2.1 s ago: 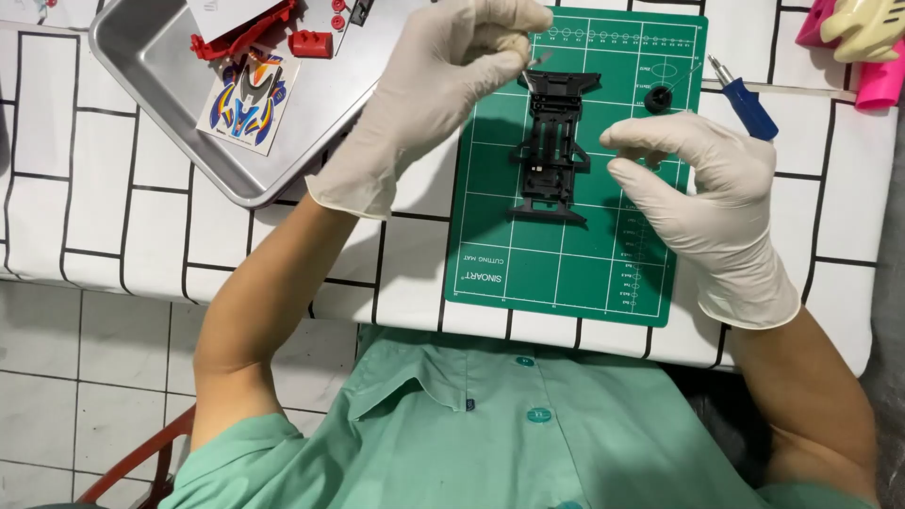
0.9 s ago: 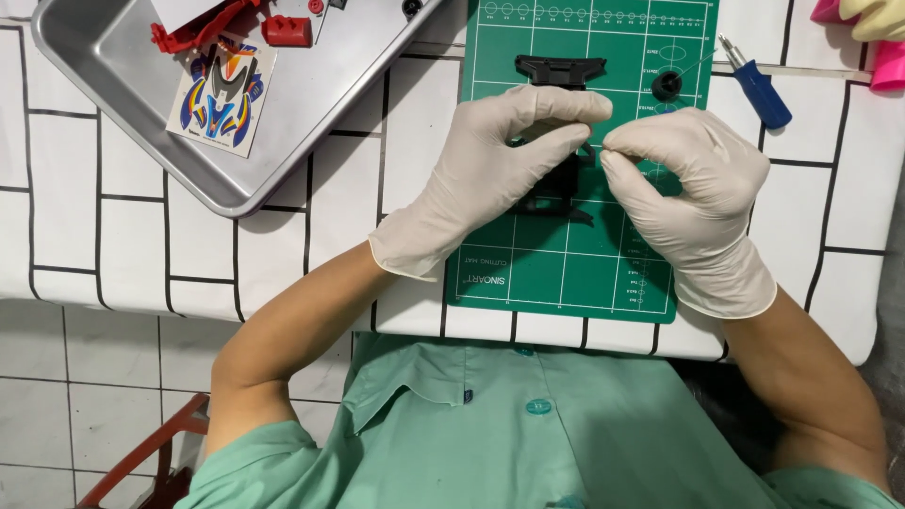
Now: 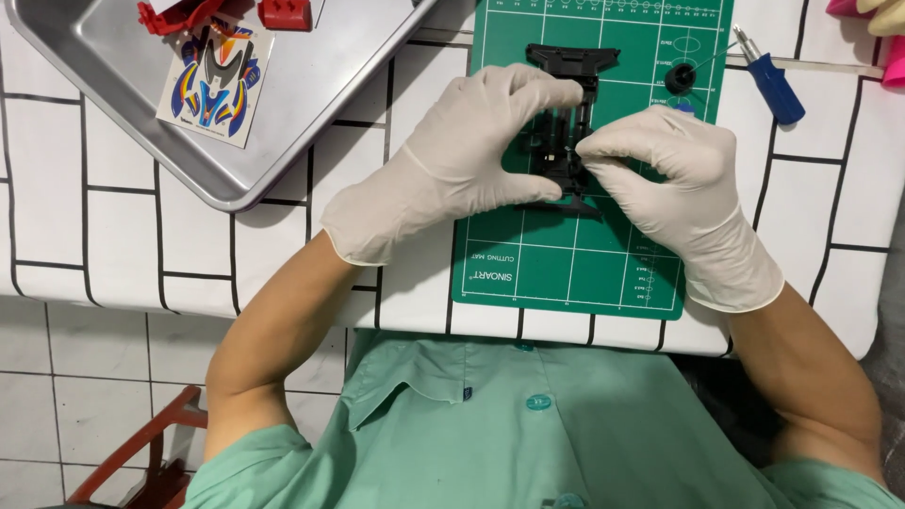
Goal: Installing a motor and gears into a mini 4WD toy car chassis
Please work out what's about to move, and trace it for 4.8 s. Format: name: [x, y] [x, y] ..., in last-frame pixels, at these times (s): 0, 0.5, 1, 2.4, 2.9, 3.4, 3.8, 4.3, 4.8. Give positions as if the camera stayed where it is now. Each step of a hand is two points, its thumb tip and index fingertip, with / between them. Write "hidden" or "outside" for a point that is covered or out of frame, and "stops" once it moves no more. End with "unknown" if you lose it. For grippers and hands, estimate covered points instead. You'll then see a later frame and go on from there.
left hand: [555, 203]/[577, 98] [554, 224]/[581, 110] stops
right hand: [586, 142]/[583, 149] [578, 140]/[571, 154] [572, 135]/[569, 149] [603, 145]/[570, 138] [590, 164]/[549, 156] [594, 174]/[555, 154] [591, 175]/[550, 154] [600, 169]/[553, 140] [600, 169]/[562, 156]

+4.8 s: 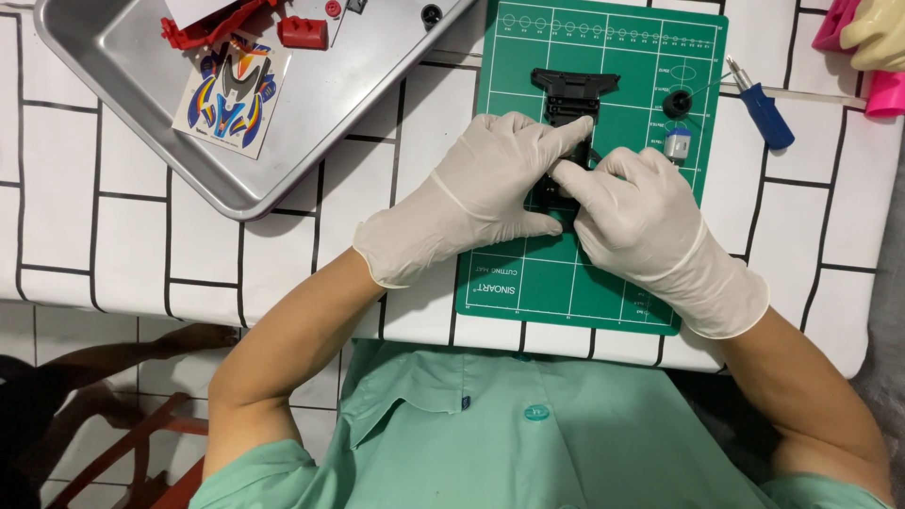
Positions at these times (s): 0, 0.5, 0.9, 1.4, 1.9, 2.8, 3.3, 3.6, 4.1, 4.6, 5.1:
left hand: [553, 241]/[584, 124] [552, 245]/[585, 126] [551, 237]/[584, 123] [555, 237]/[585, 122] [553, 241]/[587, 123] [551, 230]/[587, 115] [542, 143]/[547, 40] outside outside outside outside
right hand: [604, 188]/[568, 175] [619, 184]/[569, 161] [605, 193]/[557, 174] [606, 195]/[559, 162] [603, 186]/[569, 163] [584, 188]/[565, 185] [661, 156]/[643, 139] [677, 137]/[663, 131] [684, 145]/[676, 119] [690, 144]/[684, 117] [682, 146]/[681, 117]

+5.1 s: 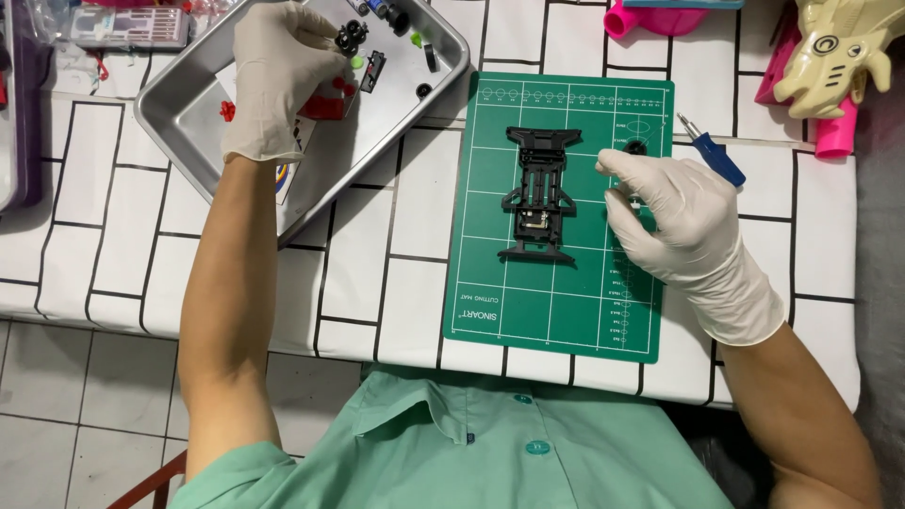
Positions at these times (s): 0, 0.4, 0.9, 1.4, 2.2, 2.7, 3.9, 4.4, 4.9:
thin metal pin: hidden hidden [478, 126] [517, 143] [532, 158] hidden hidden hidden hidden
left hand: [336, 68]/[338, 39] [347, 52]/[345, 21] [474, 129]/[470, 94] [510, 157]/[504, 123] [527, 174]/[522, 135] [526, 180]/[518, 126] [529, 189]/[522, 140] [529, 187]/[524, 146] [527, 185]/[527, 149]
right hand: [617, 180]/[605, 156] [620, 176]/[602, 158] [580, 187]/[589, 171] [559, 165]/[566, 147] [549, 155]/[542, 161] [544, 142]/[538, 141] [547, 149]/[538, 148] [553, 153]/[537, 149] [553, 155]/[537, 149]

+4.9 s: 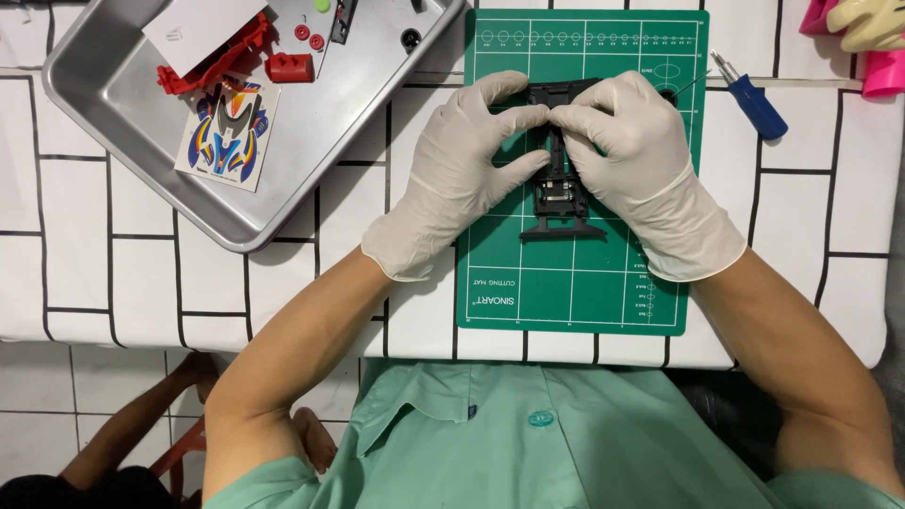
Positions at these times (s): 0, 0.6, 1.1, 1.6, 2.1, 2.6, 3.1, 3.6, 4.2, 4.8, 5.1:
left hand: [545, 154]/[545, 112] [545, 157]/[544, 111] [544, 153]/[545, 105] [544, 154]/[546, 110] [546, 154]/[545, 112] [546, 152]/[545, 110] [546, 154]/[546, 106] [547, 148]/[543, 99] [521, 130]/[524, 81] [501, 106]/[506, 66] [482, 90]/[488, 69]
right hand: [573, 115]/[556, 109] [572, 105]/[564, 103] [574, 108]/[565, 103] [574, 107]/[565, 103] [574, 105]/[566, 104] [572, 105]/[564, 104] [575, 106]/[565, 104] [579, 107]/[568, 104] [636, 104]/[615, 101] [736, 75]/[709, 70] [787, 57]/[760, 49]

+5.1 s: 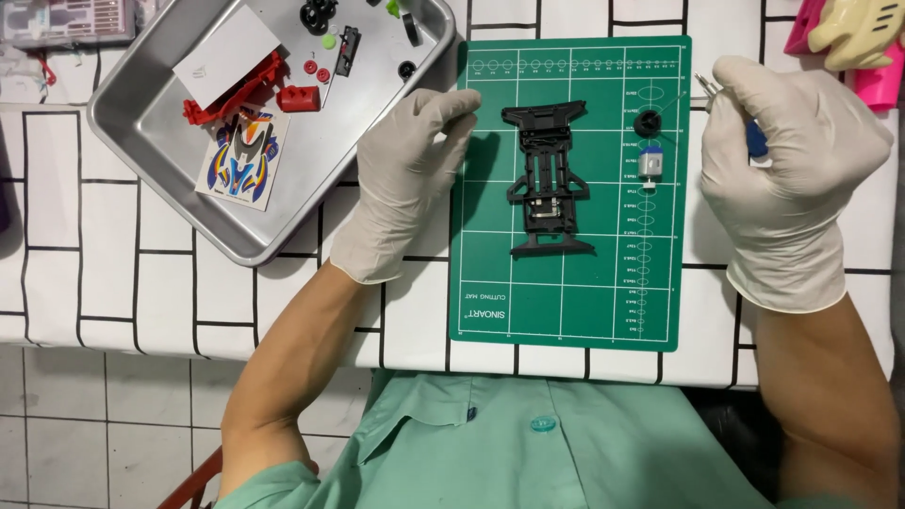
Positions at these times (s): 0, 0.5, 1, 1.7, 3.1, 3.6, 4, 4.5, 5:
left hand: [467, 116]/[469, 98] [474, 119]/[467, 123] [474, 122]/[457, 143] [484, 132]/[470, 144] [483, 131]/[465, 147] [484, 133]/[470, 147] [485, 133]/[468, 146] [460, 112]/[450, 129] [426, 88]/[423, 106]
right hand: [748, 81]/[721, 74] [771, 73]/[745, 58] [762, 73]/[731, 65] [739, 76]/[710, 75] [693, 83]/[688, 73] [700, 78]/[686, 87] [698, 73]/[688, 88] [706, 77]/[691, 84] [724, 98]/[713, 101]

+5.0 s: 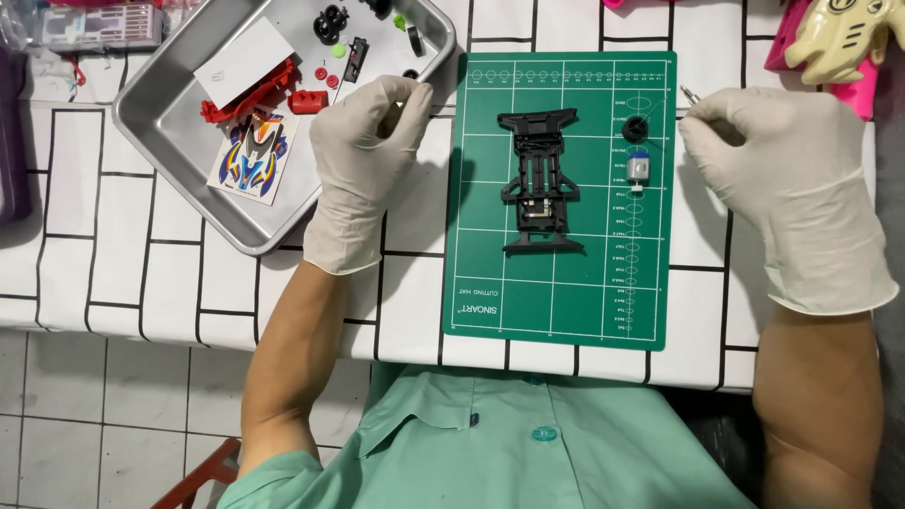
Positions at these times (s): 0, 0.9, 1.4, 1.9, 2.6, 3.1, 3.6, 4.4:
small silver motor with blue end cap: [638, 167] [636, 164] [591, 165] [557, 194] stops
left hand: [425, 87]/[421, 104] [464, 122]/[446, 140] [509, 159]/[515, 130] [546, 191]/[564, 149] [545, 191]/[561, 167] stops
right hand: [704, 106]/[694, 108] [625, 181]/[648, 161] [595, 180]/[584, 155] [570, 198]/[549, 184] [555, 202]/[543, 184] [552, 206]/[541, 190] [550, 202]/[540, 182] [564, 186]/[539, 183]

